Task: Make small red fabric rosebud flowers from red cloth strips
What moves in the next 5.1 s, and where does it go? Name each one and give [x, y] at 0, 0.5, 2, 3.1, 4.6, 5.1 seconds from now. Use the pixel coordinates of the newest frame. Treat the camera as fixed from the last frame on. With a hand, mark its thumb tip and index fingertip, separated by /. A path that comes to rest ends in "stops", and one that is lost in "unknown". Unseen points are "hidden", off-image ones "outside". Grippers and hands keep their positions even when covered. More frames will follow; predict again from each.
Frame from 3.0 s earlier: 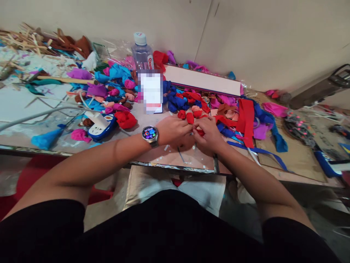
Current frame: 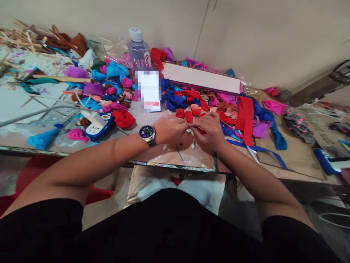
left hand: [186, 127]/[183, 129] [186, 126]/[183, 129] [185, 128]/[184, 129] [189, 130]/[189, 130] [193, 125]/[190, 135] [194, 129]/[187, 134]

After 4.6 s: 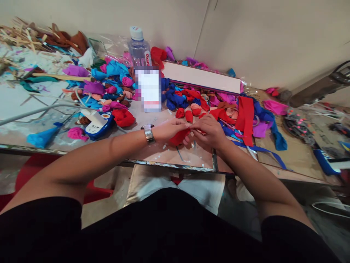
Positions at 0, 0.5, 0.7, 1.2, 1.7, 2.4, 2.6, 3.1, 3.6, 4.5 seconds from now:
left hand: [193, 125]/[190, 134] [194, 128]/[187, 134] [190, 128]/[186, 133] [189, 127]/[187, 128] [191, 127]/[188, 126] [189, 129]/[189, 129] stops

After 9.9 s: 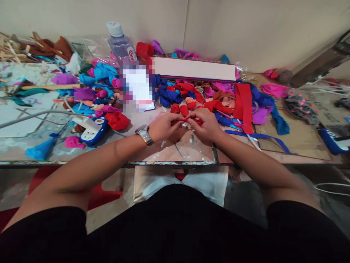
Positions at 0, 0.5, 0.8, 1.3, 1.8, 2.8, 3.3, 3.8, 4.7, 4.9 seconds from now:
left hand: [183, 123]/[182, 124] [185, 126]/[183, 129] [189, 121]/[184, 129] [186, 122]/[184, 125] [184, 123]/[184, 123] [184, 125]/[184, 125] [187, 117]/[185, 128] [191, 122]/[183, 129] [187, 123]/[183, 130] [187, 123]/[184, 130]

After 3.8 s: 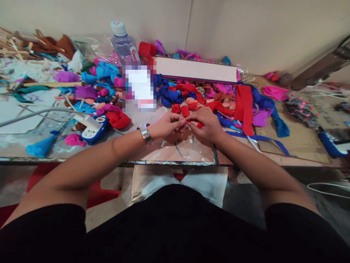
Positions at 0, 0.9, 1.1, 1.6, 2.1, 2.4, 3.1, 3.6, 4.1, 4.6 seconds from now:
left hand: [192, 122]/[183, 129] [188, 123]/[184, 130] [188, 124]/[184, 130] [189, 120]/[183, 129] [186, 122]/[185, 124] [186, 122]/[186, 124] [191, 122]/[183, 128] [189, 126]/[186, 126] [188, 124]/[184, 127] [187, 122]/[184, 122]

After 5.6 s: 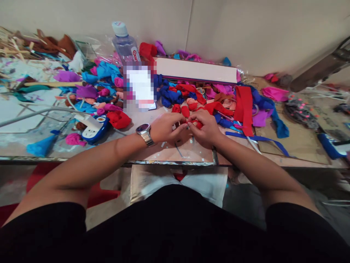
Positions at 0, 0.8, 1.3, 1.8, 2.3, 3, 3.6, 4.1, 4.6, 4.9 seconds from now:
red fabric strip with rolled rosebud end: [197, 125] [196, 123] [188, 110] [193, 119] stops
left hand: [187, 126]/[185, 125] [186, 123]/[184, 125] [181, 110]/[180, 110] [186, 116]/[185, 116] [186, 114]/[183, 121] [188, 116]/[184, 119] [183, 116]/[182, 116] [184, 116]/[183, 116] [186, 115]/[184, 113] [185, 117]/[183, 117]
right hand: [187, 123]/[188, 124] [187, 122]/[187, 122] [180, 110]/[182, 112] [185, 117]/[185, 118] stops

